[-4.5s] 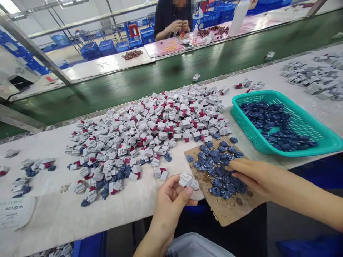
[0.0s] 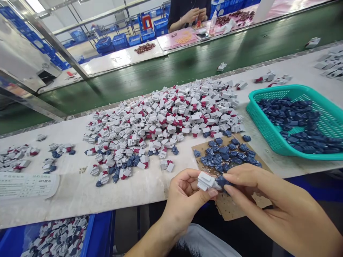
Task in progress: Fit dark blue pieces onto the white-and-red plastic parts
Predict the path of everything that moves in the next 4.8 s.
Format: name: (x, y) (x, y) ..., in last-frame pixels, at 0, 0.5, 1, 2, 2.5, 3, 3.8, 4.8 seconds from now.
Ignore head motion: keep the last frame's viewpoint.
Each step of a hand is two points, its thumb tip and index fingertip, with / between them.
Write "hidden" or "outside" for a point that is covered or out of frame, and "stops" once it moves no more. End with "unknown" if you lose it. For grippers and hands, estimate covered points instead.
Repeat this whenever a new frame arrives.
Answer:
white plastic part: (207, 182) (206, 181) (199, 171) (168, 176) (148, 178) (154, 170) (171, 165) (147, 158)
dark blue piece: (222, 181) (216, 178) (211, 175) (199, 176) (155, 179) (163, 172) (177, 174) (162, 158)
left hand: (223, 191)/(209, 180) (222, 192)/(206, 181) (213, 179)/(201, 174) (190, 154)/(199, 155) (149, 166)/(160, 174) (144, 161)/(155, 171) (169, 157)/(174, 169) (149, 145)/(158, 156)
right hand: (229, 186)/(224, 186) (218, 179)/(219, 189) (217, 142)/(209, 154) (197, 126)/(184, 151) (248, 108)/(237, 121) (190, 175)/(193, 178) (176, 175)/(192, 180) unknown

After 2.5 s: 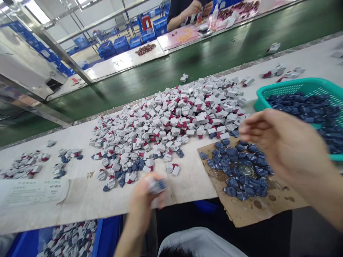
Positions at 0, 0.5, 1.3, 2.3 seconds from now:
white plastic part: (153, 186) (161, 177) (179, 171) (159, 164)
dark blue piece: (160, 186) (168, 178) (182, 180) (166, 163)
left hand: (153, 172)/(165, 179) (148, 168)/(159, 176) (173, 162)/(179, 174) (153, 149)/(162, 161)
right hand: (255, 108)/(244, 122) (196, 181)/(199, 183) (182, 181)/(198, 186) unknown

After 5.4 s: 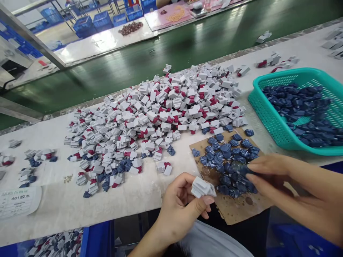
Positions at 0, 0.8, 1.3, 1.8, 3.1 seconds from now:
white plastic part: (203, 188) (196, 187) (191, 184) (197, 179) (190, 175)
dark blue piece: (244, 170) (213, 186) (203, 181) (209, 185) (194, 183)
left hand: (220, 195)/(205, 192) (212, 197)/(204, 186) (202, 192)/(198, 190) (197, 181)/(206, 171) (183, 164)/(202, 172)
right hand: (247, 179)/(246, 176) (220, 196)/(225, 206) (209, 186)/(215, 195) (199, 141)/(182, 169) (185, 133)/(172, 166)

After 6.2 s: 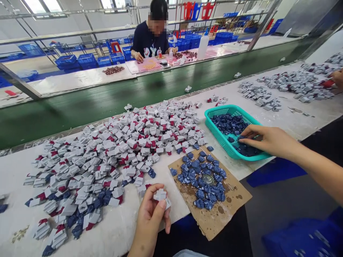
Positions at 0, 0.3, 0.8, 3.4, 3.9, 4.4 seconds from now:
white plastic part: (161, 197) (170, 199) (168, 200) hidden hidden hidden
white plastic part: (128, 107) (128, 107) (128, 107) (128, 107) (60, 122) (67, 162)
left hand: (167, 194)/(163, 186) (178, 201)/(171, 192) (176, 204)/(169, 193) (15, 190)/outside (63, 129)/(58, 127) (77, 164)/(69, 170)
right hand: (240, 139)/(242, 138) (219, 180)/(214, 178) (213, 184)/(208, 183) unknown

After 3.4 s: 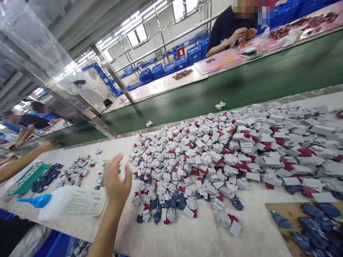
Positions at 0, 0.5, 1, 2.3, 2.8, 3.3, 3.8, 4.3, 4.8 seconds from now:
white plastic part: (150, 124) (148, 122) (167, 164) outside outside outside outside outside outside
left hand: (130, 165)/(125, 154) (147, 126)/(144, 123) (170, 163)/(161, 165) outside outside outside outside outside outside

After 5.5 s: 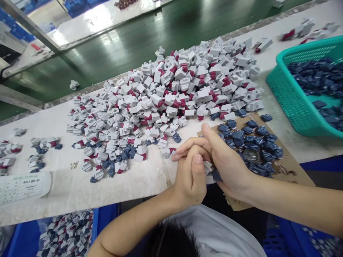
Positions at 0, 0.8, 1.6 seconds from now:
white plastic part: (208, 167) (200, 169) (168, 161)
dark blue piece: (217, 174) (210, 172) (175, 157)
left hand: (200, 153)/(209, 166) (188, 149)/(200, 161) (165, 143)/(176, 151)
right hand: (200, 118)/(181, 155) (194, 115)/(176, 144) (181, 102)/(165, 119)

